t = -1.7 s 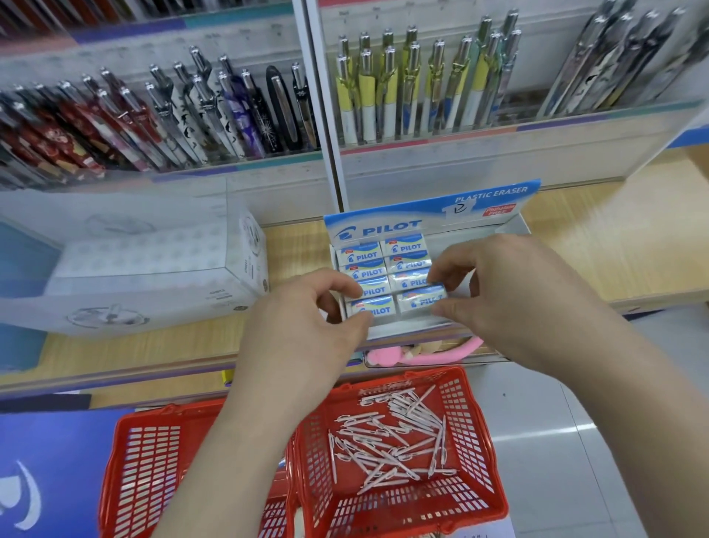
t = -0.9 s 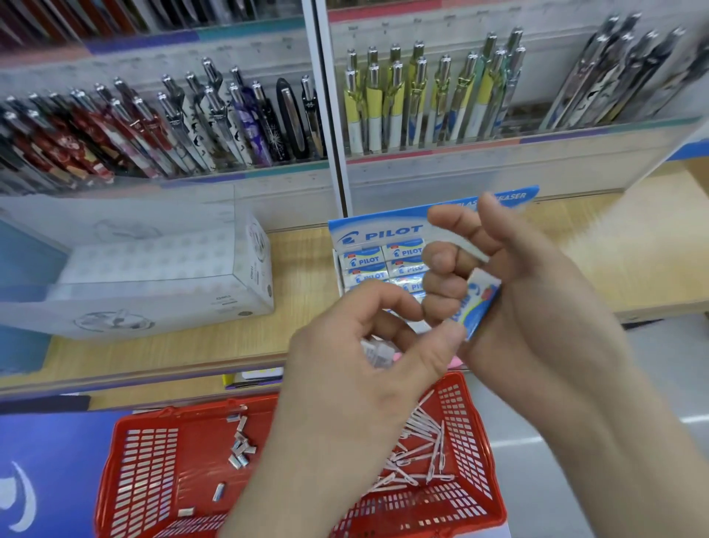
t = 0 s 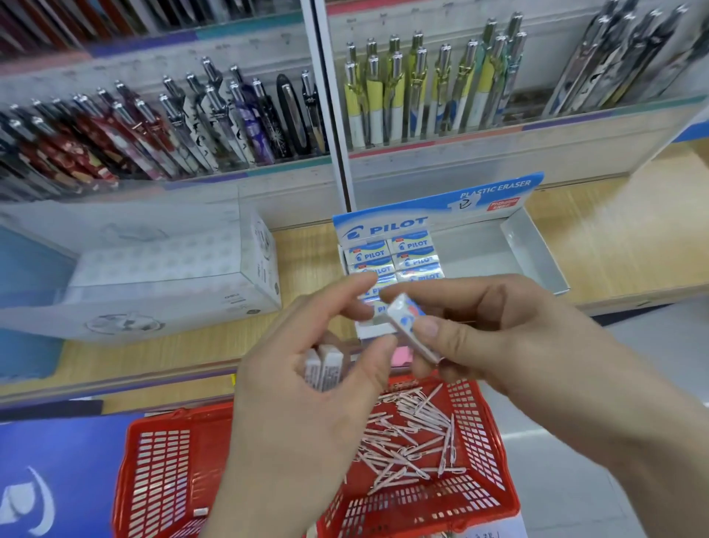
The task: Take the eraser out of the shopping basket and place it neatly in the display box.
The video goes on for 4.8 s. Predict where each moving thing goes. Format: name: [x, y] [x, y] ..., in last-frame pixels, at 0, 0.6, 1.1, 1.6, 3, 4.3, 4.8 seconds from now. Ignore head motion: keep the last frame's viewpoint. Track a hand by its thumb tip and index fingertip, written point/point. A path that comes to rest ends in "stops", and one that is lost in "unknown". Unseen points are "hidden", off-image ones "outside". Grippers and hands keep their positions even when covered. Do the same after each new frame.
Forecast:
white and blue Pilot eraser: [413, 327] [395, 311] [383, 327] stops
white and blue Pilot eraser: [330, 366] [309, 343] [318, 334] hidden [416, 326] [423, 316] [424, 317]
white and blue Pilot eraser: [311, 369] hidden hidden hidden hidden hidden [379, 315]
left hand: [413, 346]/[400, 286] [356, 315]/[369, 301] [369, 314]/[371, 296] [327, 296]/[342, 273] [397, 280]/[403, 313] [375, 304]/[346, 255] [373, 301]/[363, 213]
right hand: [401, 326]/[375, 302] [400, 306]/[386, 296] [397, 308]/[385, 315] [373, 284]/[386, 295] [418, 364]/[418, 310] [427, 301]/[429, 297] [384, 343]/[393, 328]

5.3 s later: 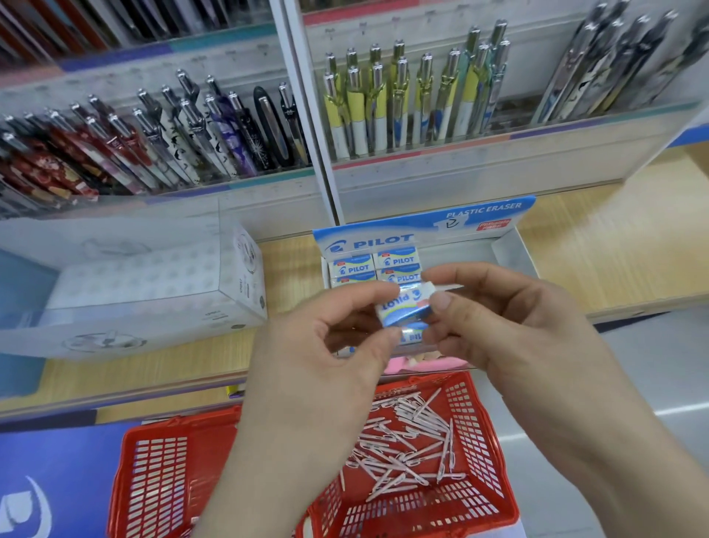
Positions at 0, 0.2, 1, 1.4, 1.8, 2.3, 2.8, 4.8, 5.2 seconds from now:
white and blue Pilot eraser: [405, 303] [436, 297] [440, 246] [437, 249] hidden hidden hidden hidden hidden
white and blue Pilot eraser: hidden hidden hidden hidden hidden hidden hidden [105, 491] [137, 497]
white and blue Pilot eraser: hidden hidden hidden hidden hidden hidden hidden [134, 505] [118, 495]
white and blue Pilot eraser: hidden hidden hidden hidden hidden hidden hidden [118, 534] [93, 531]
left hand: [406, 332]/[418, 293] [452, 329]/[435, 286] [375, 305]/[342, 243] [371, 303]/[350, 269] [274, 371]/[289, 345] outside [219, 510]/[216, 503] [137, 506]/[144, 491] [147, 483]/[144, 465]
right hand: [424, 306]/[418, 284] [428, 303]/[446, 279] [443, 242]/[460, 239] [445, 244]/[454, 255] [396, 296]/[379, 284] [164, 528]/[156, 527] [254, 476]/[243, 459] [110, 493]/[109, 489] [135, 517]/[134, 498]

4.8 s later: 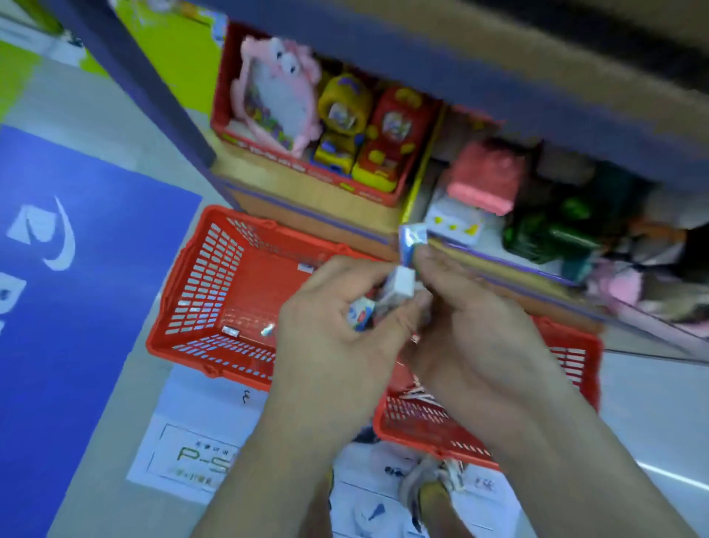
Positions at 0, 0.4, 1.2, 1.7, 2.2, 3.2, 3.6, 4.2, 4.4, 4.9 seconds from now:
white and blue Pilot eraser: [412, 242] outside hidden outside outside hidden hidden outside stops
white and blue Pilot eraser: [397, 288] outside hidden outside outside hidden hidden hidden outside outside
white and blue Pilot eraser: [360, 314] outside hidden outside hidden hidden hidden hidden hidden hidden
left hand: [422, 293]/[405, 276] outside unknown
right hand: [414, 249]/[383, 244] outside unknown

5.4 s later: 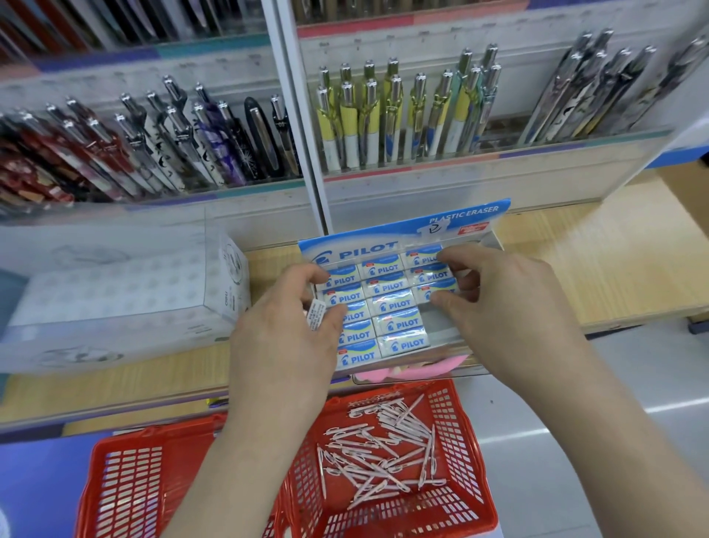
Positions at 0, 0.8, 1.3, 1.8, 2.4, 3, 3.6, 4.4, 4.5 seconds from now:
white and blue Pilot eraser: [316, 313] [425, 350] [459, 320] [483, 302] [438, 327] [440, 320] stops
white and blue Pilot eraser: hidden hidden hidden hidden hidden hidden [405, 350] [465, 330] [473, 317]
white and blue Pilot eraser: hidden hidden hidden hidden hidden hidden [359, 379] [398, 358] hidden
left hand: [341, 300]/[330, 270] [408, 284]/[421, 314] [445, 306]/[446, 359] [414, 359]/[407, 357] [346, 337]/[333, 308] [286, 293]/[311, 290] [357, 287]/[392, 281] [465, 343]/[471, 307] [468, 326]/[474, 293]
right hand: [433, 292]/[429, 255] [404, 416]/[391, 320] [467, 357]/[443, 311] [480, 296]/[470, 294] [441, 336]/[443, 311] [435, 314]/[460, 319] [395, 384]/[411, 342] [473, 351]/[468, 315] [473, 337]/[466, 308]

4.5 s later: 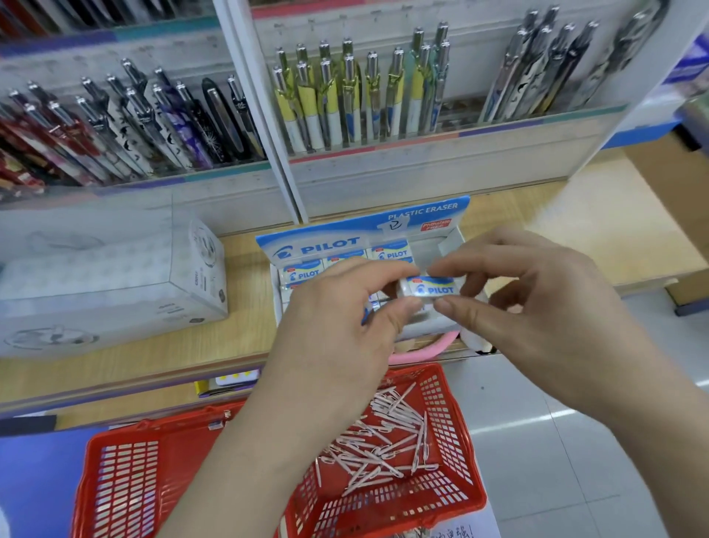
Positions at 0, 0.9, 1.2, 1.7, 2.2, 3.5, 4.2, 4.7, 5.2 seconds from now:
white and blue Pilot eraser: [430, 287] [428, 245] stops
white and blue Pilot eraser: hidden hidden hidden [385, 290] [413, 298] [435, 265] hidden hidden hidden
left hand: [424, 295]/[431, 265] [403, 281]/[386, 238] [400, 277]/[384, 236] [374, 221]/[411, 210] [408, 309]/[408, 260] [396, 298]/[401, 281] outside outside [235, 483]/[231, 467]
right hand: [432, 307]/[424, 279] [448, 241]/[445, 235] [450, 247]/[444, 239] [368, 325]/[392, 278] [413, 326]/[409, 293] [447, 268]/[443, 258] [172, 510]/[161, 517] [223, 508]/[218, 484] [266, 474]/[250, 441]

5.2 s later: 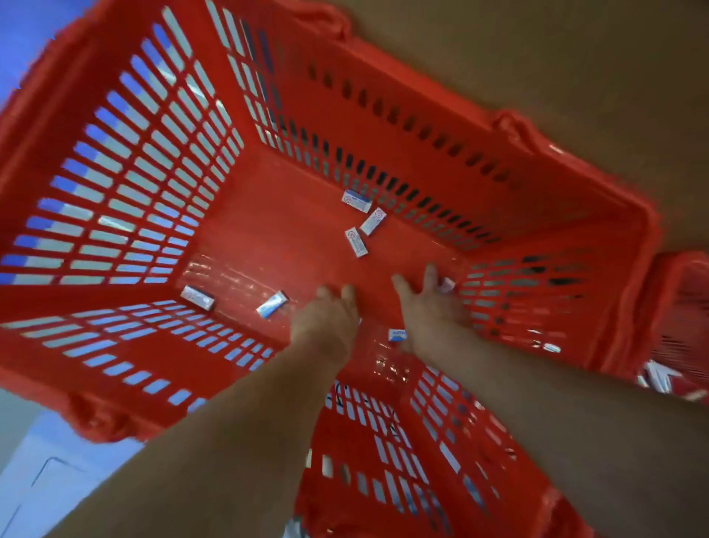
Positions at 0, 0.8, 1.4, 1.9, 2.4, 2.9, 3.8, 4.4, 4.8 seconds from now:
left hand: [342, 318]/[342, 288] [332, 267]/[348, 239] [374, 234]/[376, 232] unknown
right hand: [400, 345]/[395, 272] [383, 288]/[388, 269] [371, 251]/[371, 243] unknown

